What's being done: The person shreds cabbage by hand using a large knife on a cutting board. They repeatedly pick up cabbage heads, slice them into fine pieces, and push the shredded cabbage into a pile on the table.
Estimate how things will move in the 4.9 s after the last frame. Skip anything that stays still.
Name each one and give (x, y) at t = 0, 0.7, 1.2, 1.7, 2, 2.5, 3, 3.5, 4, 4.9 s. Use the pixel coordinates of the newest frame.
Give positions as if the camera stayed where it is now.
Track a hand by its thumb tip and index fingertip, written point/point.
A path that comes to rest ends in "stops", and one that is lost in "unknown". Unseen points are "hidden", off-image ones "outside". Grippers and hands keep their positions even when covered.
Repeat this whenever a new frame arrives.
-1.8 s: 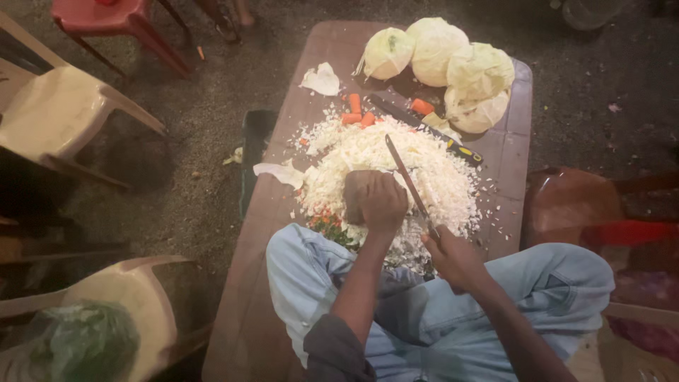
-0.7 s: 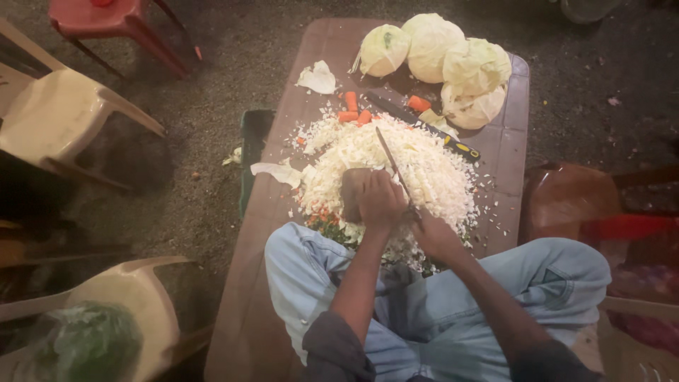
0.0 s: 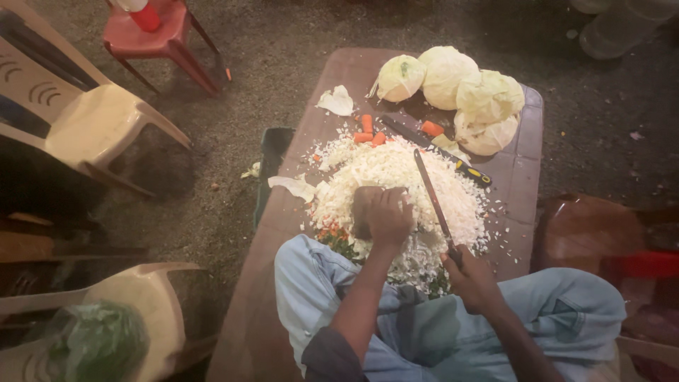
large long-bladed knife: (436, 207) (432, 211) (422, 215) (409, 201) (419, 211) (408, 198) (406, 193) (437, 209) (423, 215) (421, 211)
left hand: (407, 197)/(402, 190) (408, 225)/(398, 187) (408, 227)/(407, 204) (400, 224)/(408, 214) (399, 231)/(403, 224) (394, 224)/(396, 216) (399, 220)/(398, 213) (408, 234)/(402, 194) (409, 226)/(403, 200) (404, 222)/(398, 206)
right hand: (444, 257)/(450, 262) (439, 262)/(448, 261) (434, 263)/(444, 265) (420, 246)/(429, 236) (435, 259)/(444, 260) (423, 239)/(433, 236) (418, 243)/(425, 234) (445, 257)/(456, 264) (435, 261)/(446, 263) (435, 263)/(446, 262)

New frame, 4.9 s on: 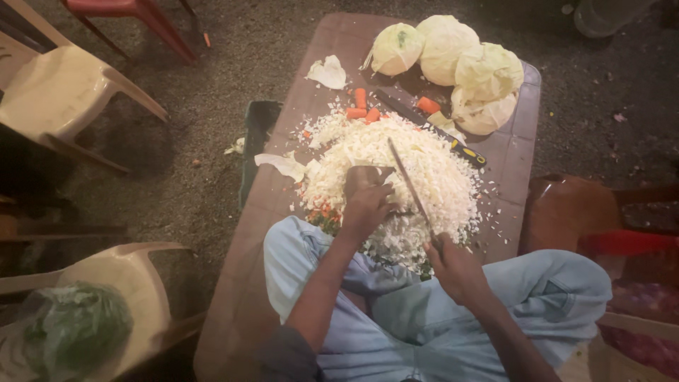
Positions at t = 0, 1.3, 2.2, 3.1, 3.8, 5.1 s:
large long-bladed knife: (414, 194) (403, 182) (392, 178) (394, 180) (398, 181) (401, 185)
right hand: (426, 246)/(436, 246) (414, 232)/(424, 232) (406, 231)/(416, 227) (406, 232)/(415, 225) (409, 227)/(420, 227) (412, 234)/(423, 234)

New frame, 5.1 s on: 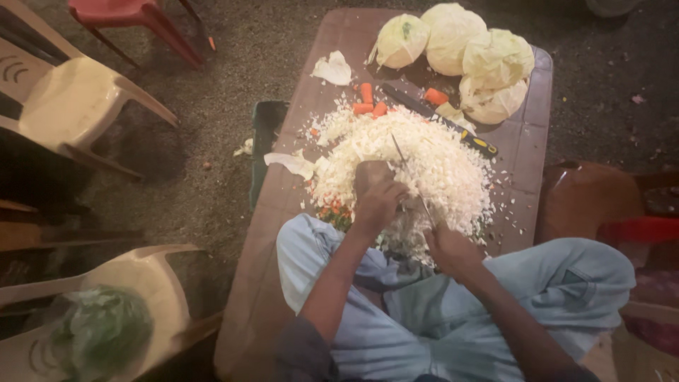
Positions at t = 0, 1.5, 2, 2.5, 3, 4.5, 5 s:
left hand: (403, 196)/(406, 191) (408, 207)/(410, 198) (402, 209)/(407, 204) (397, 210)/(407, 196) (400, 211)/(408, 202) (402, 198)/(405, 177) (402, 195)/(404, 190)
right hand: (426, 230)/(437, 229) (439, 237)/(450, 234) (437, 238)/(447, 238) (423, 223)/(435, 214) (422, 221)/(433, 218) (428, 229)/(433, 229) (416, 226)/(426, 224)

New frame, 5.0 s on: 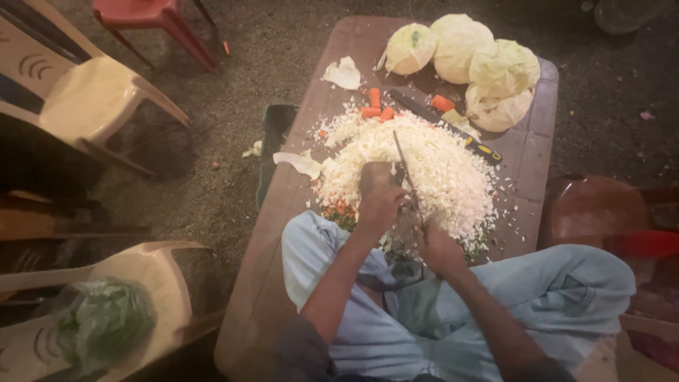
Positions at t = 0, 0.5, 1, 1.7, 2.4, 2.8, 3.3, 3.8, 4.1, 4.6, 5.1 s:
large long-bladed knife: (410, 183) (407, 177) (414, 175) (401, 176) (404, 178) (410, 178) (415, 178) (426, 185) (434, 178) (439, 180) (422, 180)
left hand: (403, 199)/(405, 194) (399, 207)/(399, 201) (402, 199)/(401, 193) (401, 205)/(398, 197) (400, 204)/(400, 199) (404, 212)/(407, 201) (399, 214)/(406, 210) (399, 217)/(403, 209) (409, 203)/(412, 183) (402, 209)/(404, 186) (397, 219)/(395, 189)
right hand: (417, 231)/(427, 229) (416, 227)/(423, 223) (424, 227)/(431, 224) (407, 224)/(413, 224) (412, 230)/(421, 227) (417, 227)/(427, 227) (419, 227)/(427, 227) (439, 228)/(447, 230) (437, 231)/(448, 233) (443, 222)/(450, 226) (428, 231)/(437, 235)

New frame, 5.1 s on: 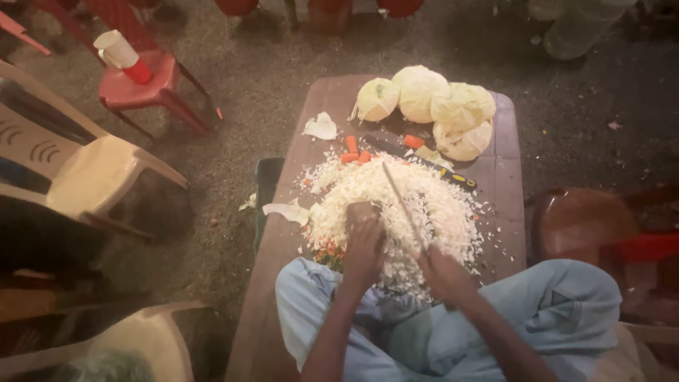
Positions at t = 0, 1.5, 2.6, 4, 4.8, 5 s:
large long-bladed knife: (405, 210) (464, 210) hidden (485, 163) stops
dark wooden cutting board: (362, 216) (362, 216) (398, 217) (484, 126) stops
large outer cabbage leaf: hidden hidden hidden (454, 93) (372, 135) (366, 141)
left hand: (385, 249)/(380, 221) (421, 238)/(423, 217) (368, 231)/(355, 206) (482, 106)/(480, 100) (390, 105)/(381, 101) (436, 112)/(428, 127)
right hand: (417, 259)/(427, 262) (463, 263)/(463, 261) (439, 260)/(447, 257) (475, 208)/(472, 211) stops

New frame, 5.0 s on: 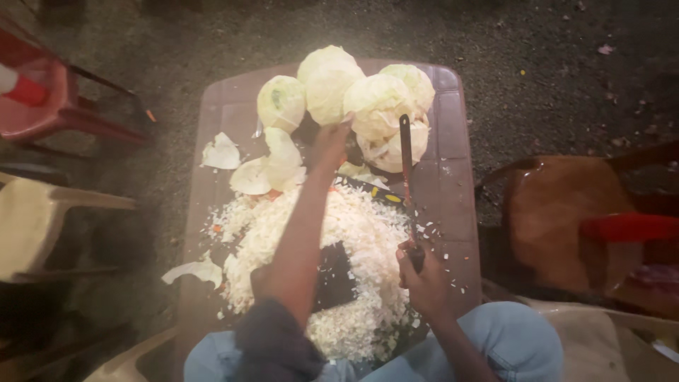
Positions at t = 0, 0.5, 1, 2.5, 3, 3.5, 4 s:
large long-bladed knife: (410, 186) (412, 185) (403, 195) (331, 268) (332, 280) (339, 254) (333, 274)
pale cabbage head: (379, 104) (377, 113) (318, 269) (333, 293) (322, 294) (329, 291) (326, 290)
left hand: (349, 121)/(349, 135) (375, 102)/(363, 103) (311, 262)/(287, 249) (321, 329)/(295, 277) (318, 314)/(296, 283) (323, 315)/(303, 283) (320, 311)/(299, 278)
right hand: (400, 254)/(400, 251) (401, 250)/(401, 248) (400, 258)/(403, 255) (362, 338)/(375, 318) (359, 346)/(373, 334) (364, 322)/(379, 307) (355, 332)/(367, 321)

